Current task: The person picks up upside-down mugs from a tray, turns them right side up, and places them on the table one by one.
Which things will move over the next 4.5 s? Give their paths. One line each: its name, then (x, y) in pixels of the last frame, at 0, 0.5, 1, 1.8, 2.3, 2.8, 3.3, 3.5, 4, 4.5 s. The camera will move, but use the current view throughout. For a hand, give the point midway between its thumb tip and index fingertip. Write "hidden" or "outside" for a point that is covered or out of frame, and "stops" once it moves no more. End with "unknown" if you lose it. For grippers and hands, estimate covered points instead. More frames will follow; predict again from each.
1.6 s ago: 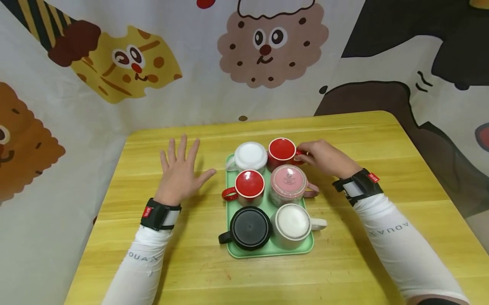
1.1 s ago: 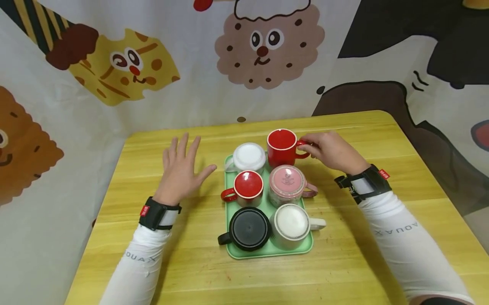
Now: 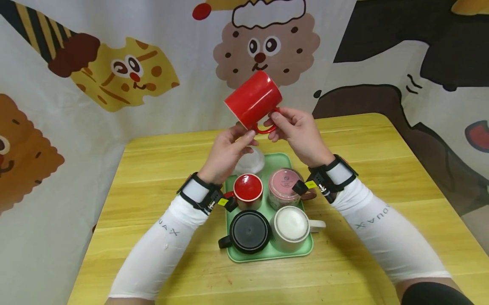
red mug with white interior: (253, 100) (254, 103) (248, 104) (214, 113) (201, 126) (197, 136) stops
left hand: (257, 130) (260, 131) (248, 131) (208, 133) (193, 141) (189, 147) stops
right hand: (271, 115) (265, 121) (269, 128) (305, 133) (313, 149) (317, 157) (318, 160) stops

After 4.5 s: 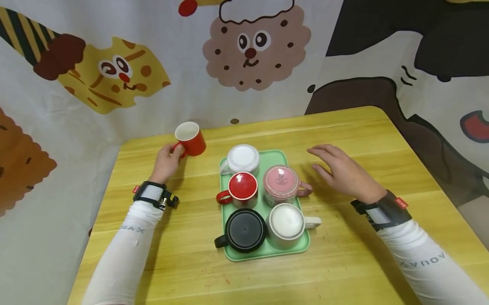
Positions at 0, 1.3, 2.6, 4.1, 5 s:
pink patterned mug: (281, 185) (281, 185) (281, 183) (262, 121) (261, 119)
left hand: (182, 147) (200, 169) (209, 186) (248, 158) (261, 155)
right hand: (314, 159) (307, 181) (302, 189) (280, 138) (265, 144)

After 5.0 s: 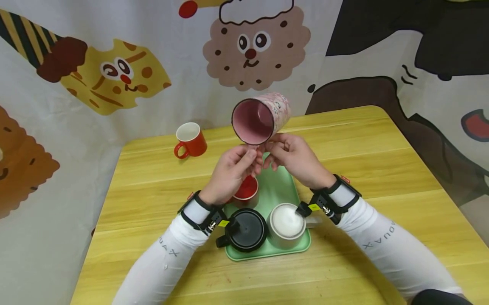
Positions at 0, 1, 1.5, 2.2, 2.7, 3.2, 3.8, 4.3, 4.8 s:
pink patterned mug: (261, 119) (221, 120) (220, 130) (216, 133) stops
left hand: (261, 155) (215, 138) (213, 142) (212, 143) (214, 142) (213, 142) (204, 150) (202, 167) (203, 189)
right hand: (265, 144) (298, 152) (308, 161) (313, 169) (314, 173) (314, 174) (315, 176) (318, 186) (313, 207)

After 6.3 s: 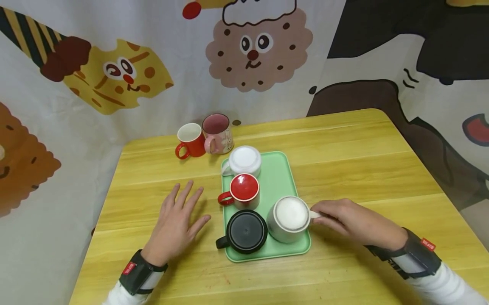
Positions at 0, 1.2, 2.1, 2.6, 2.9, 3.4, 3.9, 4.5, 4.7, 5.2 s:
large cream ribbed mug: (290, 219) (259, 129) (265, 107) (260, 105) (259, 114) (259, 123) stops
left hand: (208, 204) (260, 163) (263, 141) (249, 127) (247, 129) (246, 135) (244, 136) (244, 138) stops
right hand: (314, 222) (285, 149) (277, 141) (302, 148) (314, 155) (325, 164) (323, 175) (323, 179) (322, 181) (322, 184)

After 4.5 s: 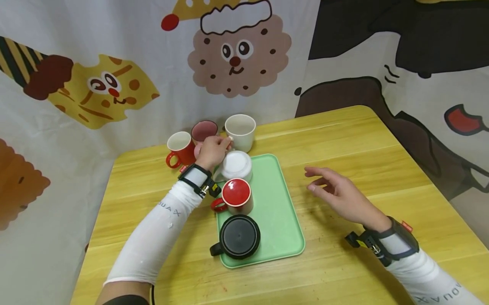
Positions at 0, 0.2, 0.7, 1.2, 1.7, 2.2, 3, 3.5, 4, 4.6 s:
smooth white mug: (237, 166) (237, 166) (237, 166) (237, 166) (237, 166) (237, 166) (237, 166) (237, 166) (236, 165) (236, 145)
left hand: (232, 142) (232, 144) (230, 145) (220, 149) (197, 164) (194, 179) (222, 172) (225, 180) (224, 179) (223, 164)
right hand: (310, 179) (309, 181) (309, 184) (307, 184) (302, 184) (297, 186) (302, 188) (302, 189) (302, 190) (294, 180)

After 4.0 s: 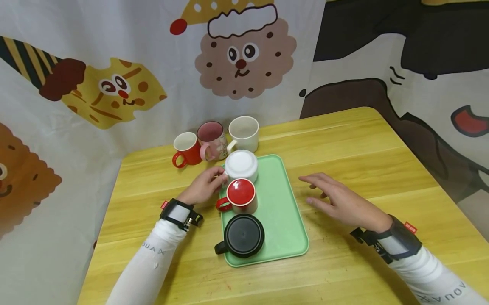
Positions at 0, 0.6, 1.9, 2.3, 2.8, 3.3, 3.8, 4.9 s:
smooth white mug: (241, 165) (242, 146) (248, 127) (251, 126) (271, 112) (284, 111) (283, 121) (276, 133)
left hand: (229, 179) (228, 164) (241, 151) (246, 149) (223, 148) (209, 159) (201, 174) (200, 192)
right hand: (306, 190) (299, 181) (254, 158) (261, 160) (280, 142) (296, 130) (295, 131) (289, 138)

